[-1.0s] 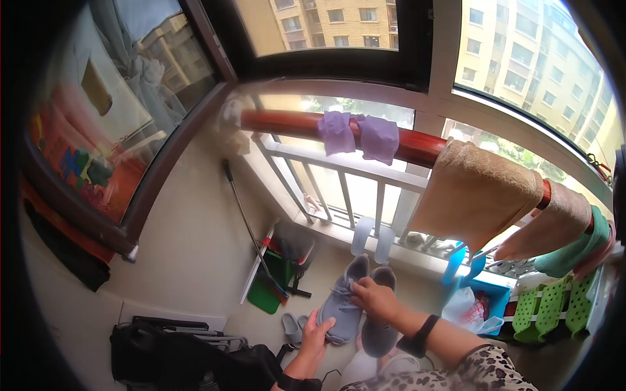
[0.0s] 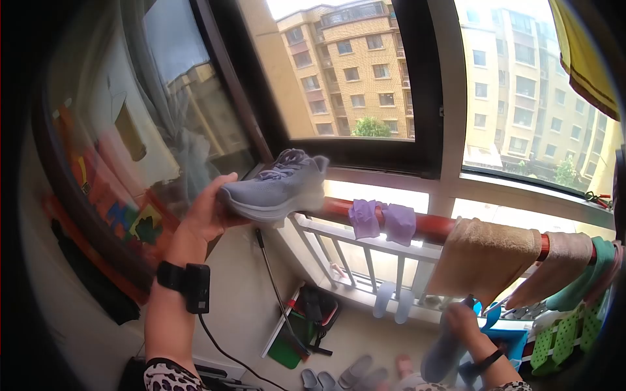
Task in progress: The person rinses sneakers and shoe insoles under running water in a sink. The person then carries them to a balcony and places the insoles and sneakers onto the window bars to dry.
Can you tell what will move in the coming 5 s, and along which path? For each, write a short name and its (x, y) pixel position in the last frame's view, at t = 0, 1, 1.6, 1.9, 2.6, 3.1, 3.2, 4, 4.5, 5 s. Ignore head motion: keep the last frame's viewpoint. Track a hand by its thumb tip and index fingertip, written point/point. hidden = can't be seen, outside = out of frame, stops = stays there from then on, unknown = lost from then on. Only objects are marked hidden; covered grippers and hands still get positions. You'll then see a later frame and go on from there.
gray lace-up sneaker: (275, 190) (302, 164) (324, 158) (311, 153) (285, 160) (282, 283) (292, 295) (358, 283) stops
gray lace-up sneaker: (446, 347) (442, 333) (445, 329) (445, 329) (442, 329) (438, 342) (437, 346) (435, 348) (433, 347) (427, 347)
left hand: (231, 174)/(250, 184) (268, 120)/(275, 145) (334, 175)/(314, 165) (321, 171)/(312, 166) (297, 179)/(298, 171) (302, 293)/(297, 281) (312, 300)/(309, 292) (368, 284)/(359, 281) (367, 288)/(352, 281) (367, 288)/(347, 281)
right hand: (448, 315)/(449, 307) (436, 307)/(435, 302) (439, 309)/(437, 306) (440, 310)/(439, 307) (439, 308)/(438, 304) (445, 318)/(444, 315) (444, 323)/(443, 320) (443, 340)/(444, 339) (438, 341)/(438, 341) (433, 340)/(432, 338)

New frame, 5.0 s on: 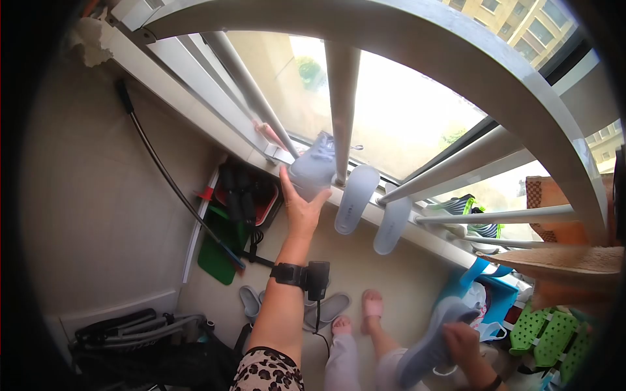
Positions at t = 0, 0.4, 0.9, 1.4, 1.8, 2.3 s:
gray lace-up sneaker: (434, 344) (426, 338) (409, 338) (403, 344) (443, 317) (451, 304)
pale blue-gray insole: (356, 199) (356, 199) (356, 199) (356, 199) (357, 198) (373, 213)
left hand: (329, 189)/(284, 166) (351, 268)/(344, 260) (385, 363)/(377, 326) (371, 324)/(387, 305) (353, 222)/(331, 214) (384, 237)/(385, 236)
right hand: (448, 332)/(447, 328) (445, 322)/(444, 316) (445, 319)/(445, 312) (465, 337)/(442, 339) (484, 337)/(469, 324) (478, 338)/(470, 319)

